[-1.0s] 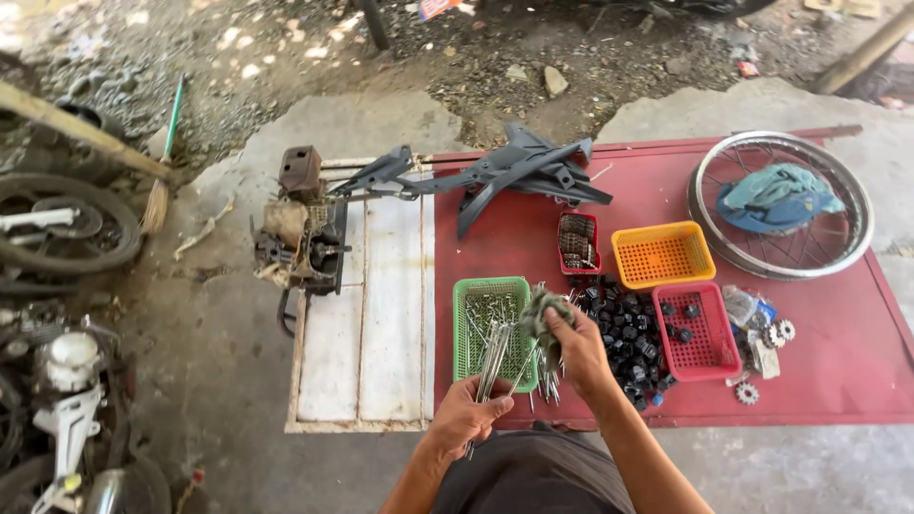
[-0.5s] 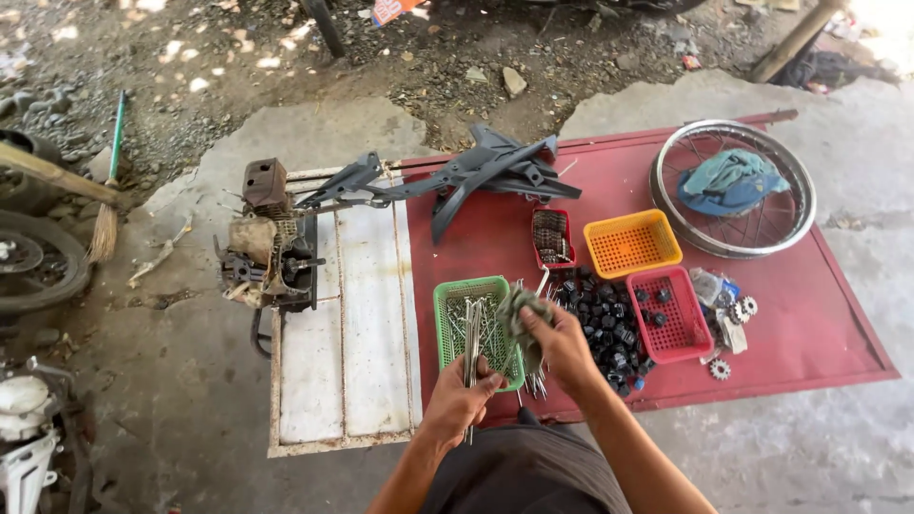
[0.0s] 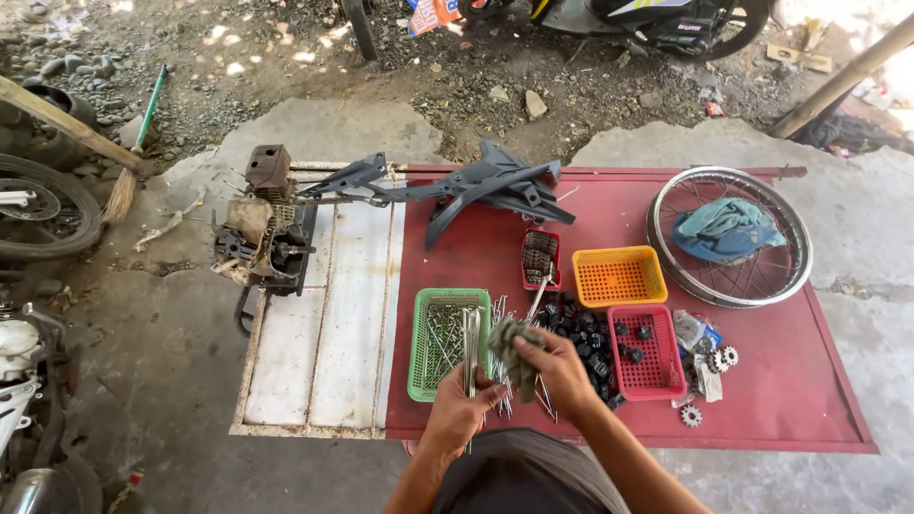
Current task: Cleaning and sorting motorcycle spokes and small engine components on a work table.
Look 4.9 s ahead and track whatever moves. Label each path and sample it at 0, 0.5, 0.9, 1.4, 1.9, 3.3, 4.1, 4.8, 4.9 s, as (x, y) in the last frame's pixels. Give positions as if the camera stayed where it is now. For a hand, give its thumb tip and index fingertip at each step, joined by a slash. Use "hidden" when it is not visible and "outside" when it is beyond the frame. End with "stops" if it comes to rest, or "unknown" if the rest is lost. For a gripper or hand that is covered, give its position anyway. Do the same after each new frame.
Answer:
bundle of metal spokes: (470, 366) (469, 368) (429, 360) (433, 366) (448, 375) (424, 375) (421, 380) (434, 378) (435, 377)
olive green rag: (514, 351) (525, 318) (473, 337) (464, 368) (491, 369) (481, 332) (490, 316) (511, 312) (508, 314)
single metal spoke: (526, 323) (522, 331) (488, 323) (481, 323) (505, 334) (484, 336) (479, 351) (490, 359) (489, 357)
left hand: (502, 392)/(484, 387) (485, 389)/(491, 385) (447, 381)/(452, 381) (468, 391)/(463, 375) (490, 404)/(467, 396) (462, 408)/(452, 394) (449, 405)/(441, 402) (466, 404)/(449, 402) (467, 409)/(449, 403)
right hand: (519, 342)/(508, 349) (535, 308)/(524, 306) (480, 331)/(468, 335) (463, 367)/(451, 363) (494, 358)/(483, 365) (489, 326)/(483, 336) (505, 300)/(496, 306) (529, 295)/(516, 298) (526, 297)/(514, 300)

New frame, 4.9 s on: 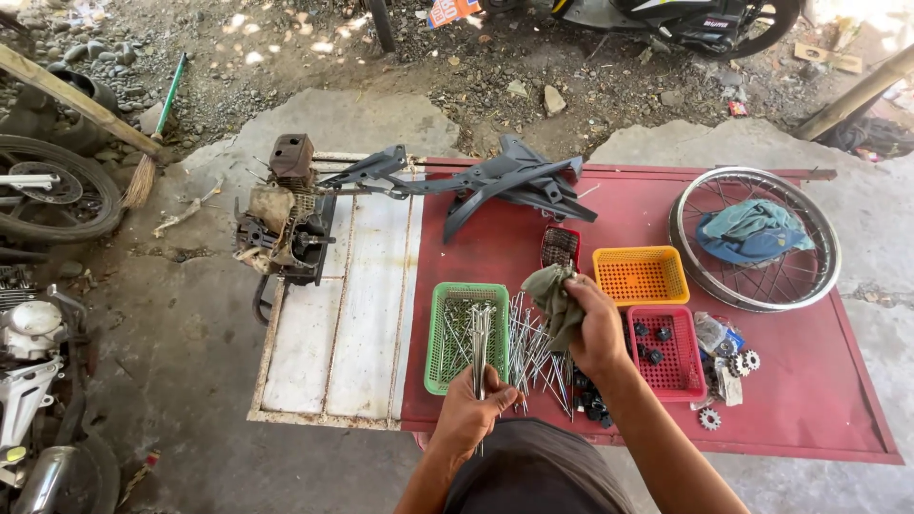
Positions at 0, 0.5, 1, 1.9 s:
olive green rag: (554, 298) (541, 298) (542, 304) (502, 358)
single metal spoke: (536, 343) (524, 339) (525, 337) (514, 307)
left hand: (513, 395)/(495, 388) (504, 394)/(482, 386) (494, 391)/(478, 387) (510, 381)/(501, 360)
right hand: (573, 282)/(561, 285) (559, 282)/(551, 287) (560, 288)/(549, 294) (506, 353)/(492, 341)

